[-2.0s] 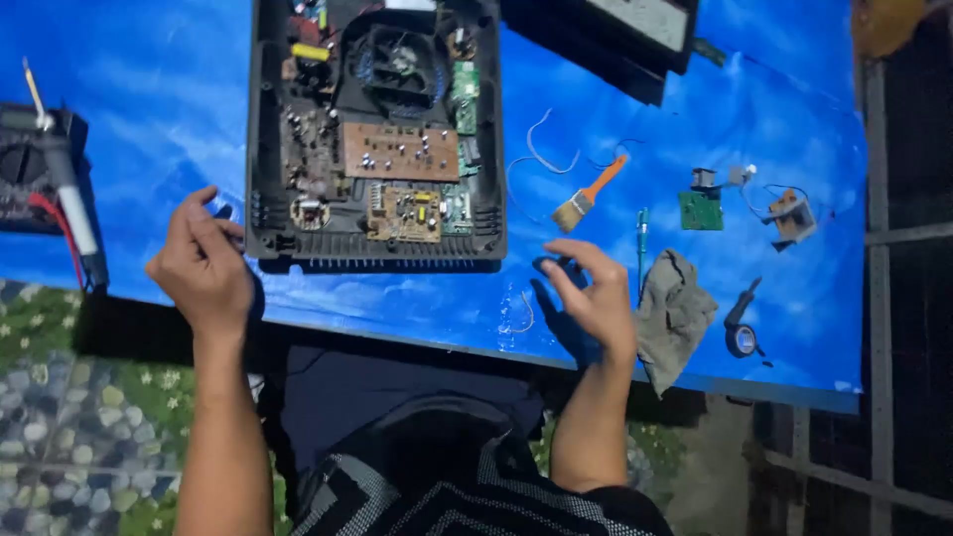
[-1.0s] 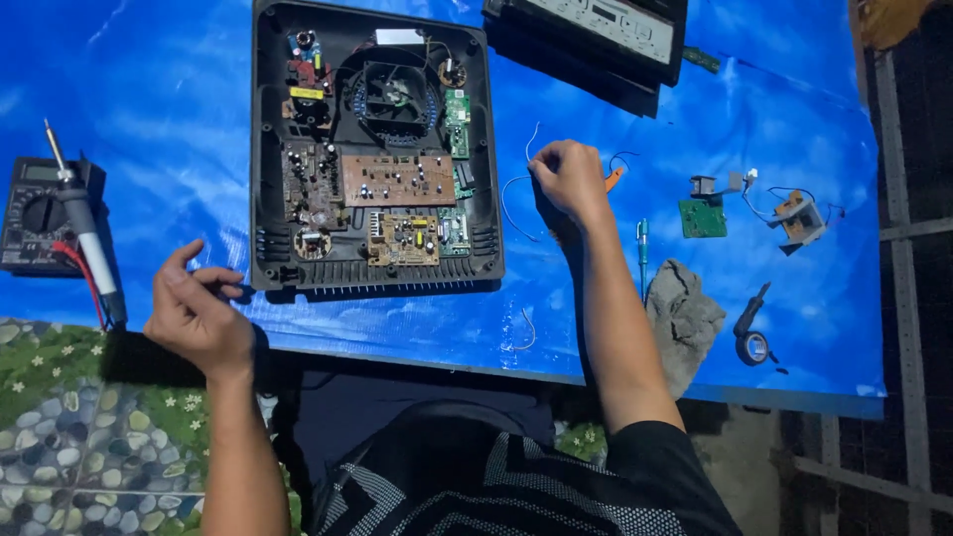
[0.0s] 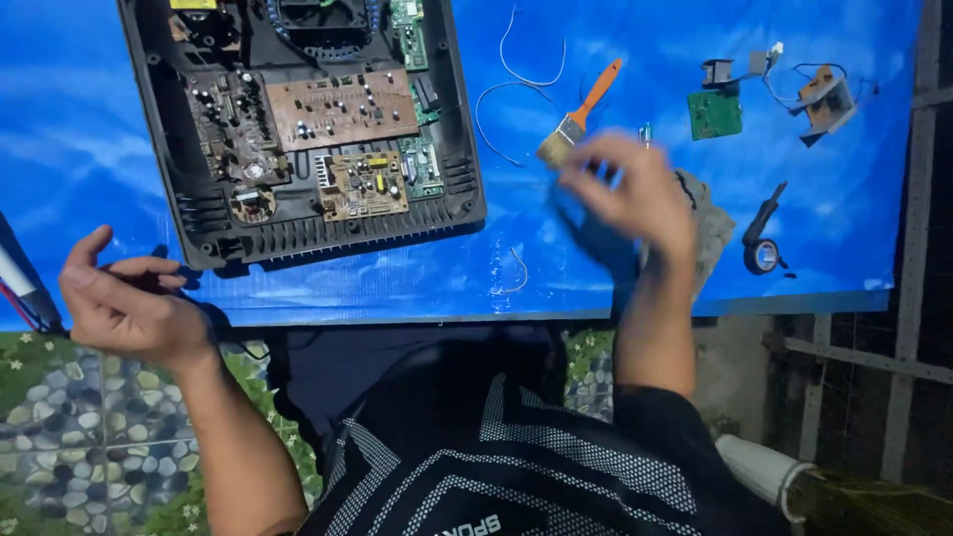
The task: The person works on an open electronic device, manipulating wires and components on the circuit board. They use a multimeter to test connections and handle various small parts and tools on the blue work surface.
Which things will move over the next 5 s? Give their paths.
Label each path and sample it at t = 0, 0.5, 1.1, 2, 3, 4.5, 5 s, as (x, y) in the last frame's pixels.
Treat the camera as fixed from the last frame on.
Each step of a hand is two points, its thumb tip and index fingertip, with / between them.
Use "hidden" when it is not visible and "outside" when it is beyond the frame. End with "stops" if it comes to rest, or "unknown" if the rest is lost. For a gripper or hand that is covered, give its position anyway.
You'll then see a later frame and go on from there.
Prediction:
short yellow wire: (523, 271) (521, 261) (439, 277) (448, 304) (440, 286) (384, 261) (378, 270)
thin black wire: (580, 92) (560, 136) stops
left hand: (74, 276)/(102, 226) (185, 318)/(211, 262) (423, 309)/(435, 343) (411, 341)/(414, 359) (393, 320)/(410, 315) (316, 298)/(354, 321) (315, 310)/(346, 309)
right hand: (566, 180)/(569, 167) (521, 258)/(523, 253) (441, 277)/(439, 269) (456, 283)/(456, 283) (464, 279)/(465, 271) (355, 307)/(351, 302) (372, 310)/(371, 318)

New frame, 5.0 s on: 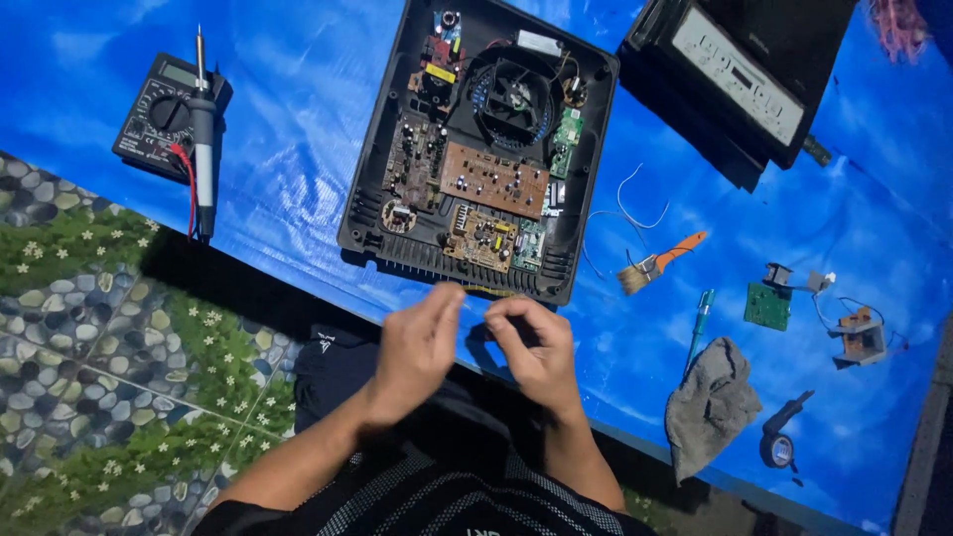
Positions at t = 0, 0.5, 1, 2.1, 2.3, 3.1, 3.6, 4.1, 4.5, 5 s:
short yellow wire: (484, 292) (488, 248) outside (475, 17) (477, 30) (467, 39) (462, 43) (450, 29) (452, 28) (458, 36)
left hand: (454, 295)/(470, 305) (468, 260)/(474, 257) (443, 9)/outside (394, 11)/(395, 23) (398, 21)/(398, 35) (401, 31)/(404, 59) (402, 31)/(401, 66) stops
right hand: (489, 315)/(486, 321) (511, 249)/(497, 243) outside (482, 19)/(483, 9) (489, 21)/(490, 10) (483, 45)/(483, 34) (477, 50)/(476, 39) (461, 46)/(453, 36) (462, 46)/(453, 38) (472, 49)/(461, 34)

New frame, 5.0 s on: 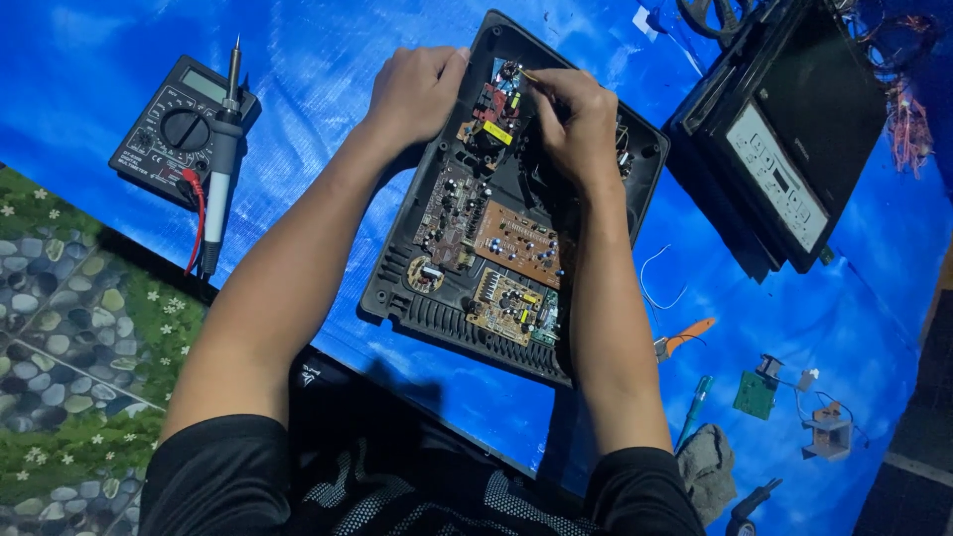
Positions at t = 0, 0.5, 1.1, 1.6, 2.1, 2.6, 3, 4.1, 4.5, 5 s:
left hand: (458, 55)/(443, 92) (458, 57)/(446, 93) (458, 59)/(446, 97) (459, 60)/(445, 90) (472, 94)/(488, 89) (458, 113)/(491, 108) (463, 107)/(489, 106) stops
right hand: (536, 93)/(529, 75) (531, 92)/(522, 80) (536, 106)/(528, 92) (539, 109)/(534, 98) (541, 108)/(536, 95) (540, 110)/(529, 99) (539, 110)/(528, 96) (548, 114)/(534, 61) (537, 101)/(536, 67) (535, 110)/(535, 68)

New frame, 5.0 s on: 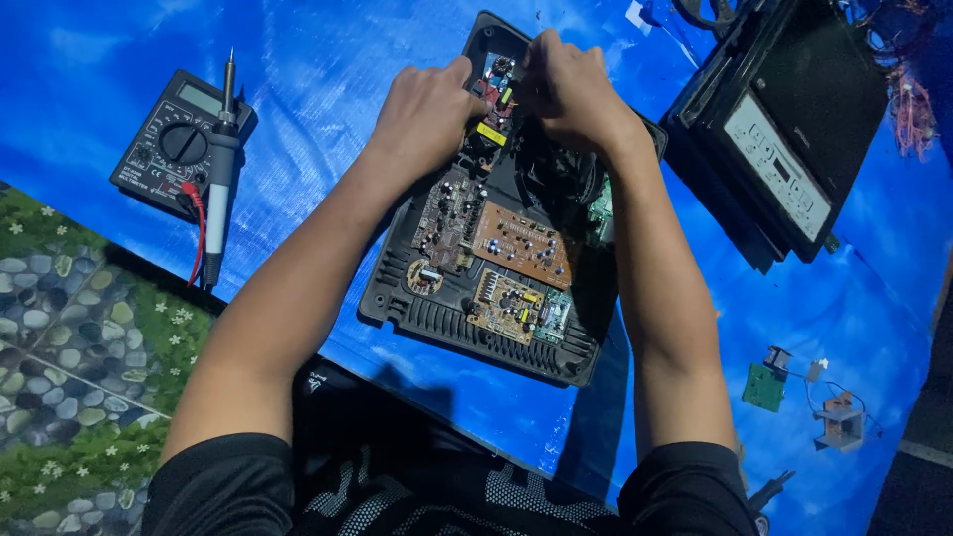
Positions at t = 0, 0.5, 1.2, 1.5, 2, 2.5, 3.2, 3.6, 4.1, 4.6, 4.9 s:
short yellow wire: (515, 82) (518, 80) (520, 83) (524, 84) (530, 90) (533, 89) (587, 157) (627, 219) (593, 232) (623, 202) (607, 91)
left hand: (462, 104)/(485, 106) (462, 105)/(486, 104) (469, 110)/(486, 108) (468, 75)/(491, 49) (514, 77)/(519, 71) (520, 95)/(521, 80) (565, 154)/(572, 148) (460, 171)/(462, 141) (550, 279)/(557, 280) (521, 301)/(540, 298) (470, 130)/(481, 112)
right hand: (535, 105)/(535, 62) (540, 99)/(535, 69) (535, 97)/(539, 76) (539, 97)/(547, 76) (543, 96)/(551, 72) (551, 93)/(562, 68) (604, 165)/(658, 155) (641, 228)/(685, 217) (617, 232)/(653, 215) (691, 193)/(715, 183) (621, 107)/(620, 84)

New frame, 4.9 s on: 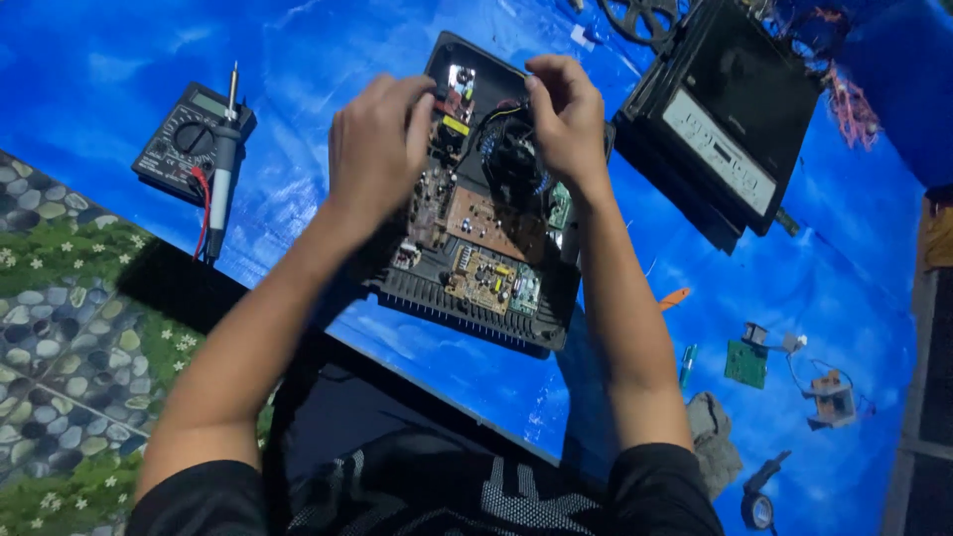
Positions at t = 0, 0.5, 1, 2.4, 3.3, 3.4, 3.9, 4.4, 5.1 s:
short yellow wire: (520, 74) (482, 83) (475, 89) (474, 90) (474, 110) stops
left hand: (422, 99)/(429, 87) (437, 97)/(444, 93) (439, 105)/(448, 99) (440, 103)/(456, 93) (435, 108)/(456, 95) (442, 104)/(453, 95) stops
right hand: (531, 83)/(528, 69) (495, 82)/(490, 78) (490, 88)/(488, 76) (483, 92)/(486, 86) (488, 120)/(484, 109) (489, 119)/(483, 110) (482, 120)/(484, 113) (481, 109)/(487, 105) (489, 102)/(490, 97)

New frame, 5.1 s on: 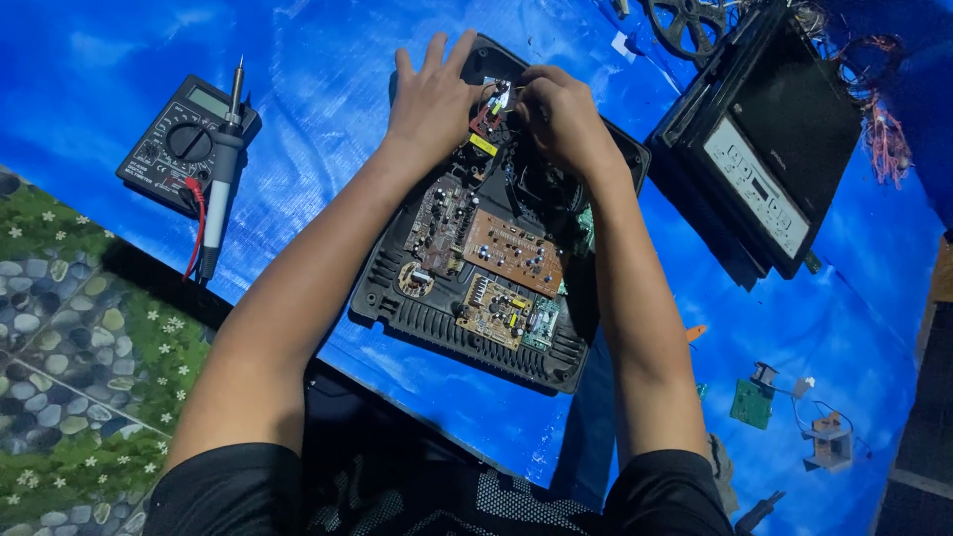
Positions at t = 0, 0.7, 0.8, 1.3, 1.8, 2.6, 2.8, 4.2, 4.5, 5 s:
left hand: (470, 101)/(475, 92) (469, 106)/(482, 93) (466, 108)/(482, 92) (455, 107)/(492, 88) (441, 115)/(485, 111) (443, 110)/(484, 110) (441, 108)/(482, 112) (445, 112)/(481, 109) (441, 108)/(479, 110) (453, 114)/(481, 111)
right hand: (524, 107)/(527, 101) (540, 98)/(531, 82) (540, 99)/(532, 83) (543, 109)/(538, 87) (536, 107)/(531, 89) (530, 121)/(529, 115) (534, 120)/(533, 114) (536, 119)/(541, 115) (533, 121)/(536, 122) (529, 119)/(529, 119)

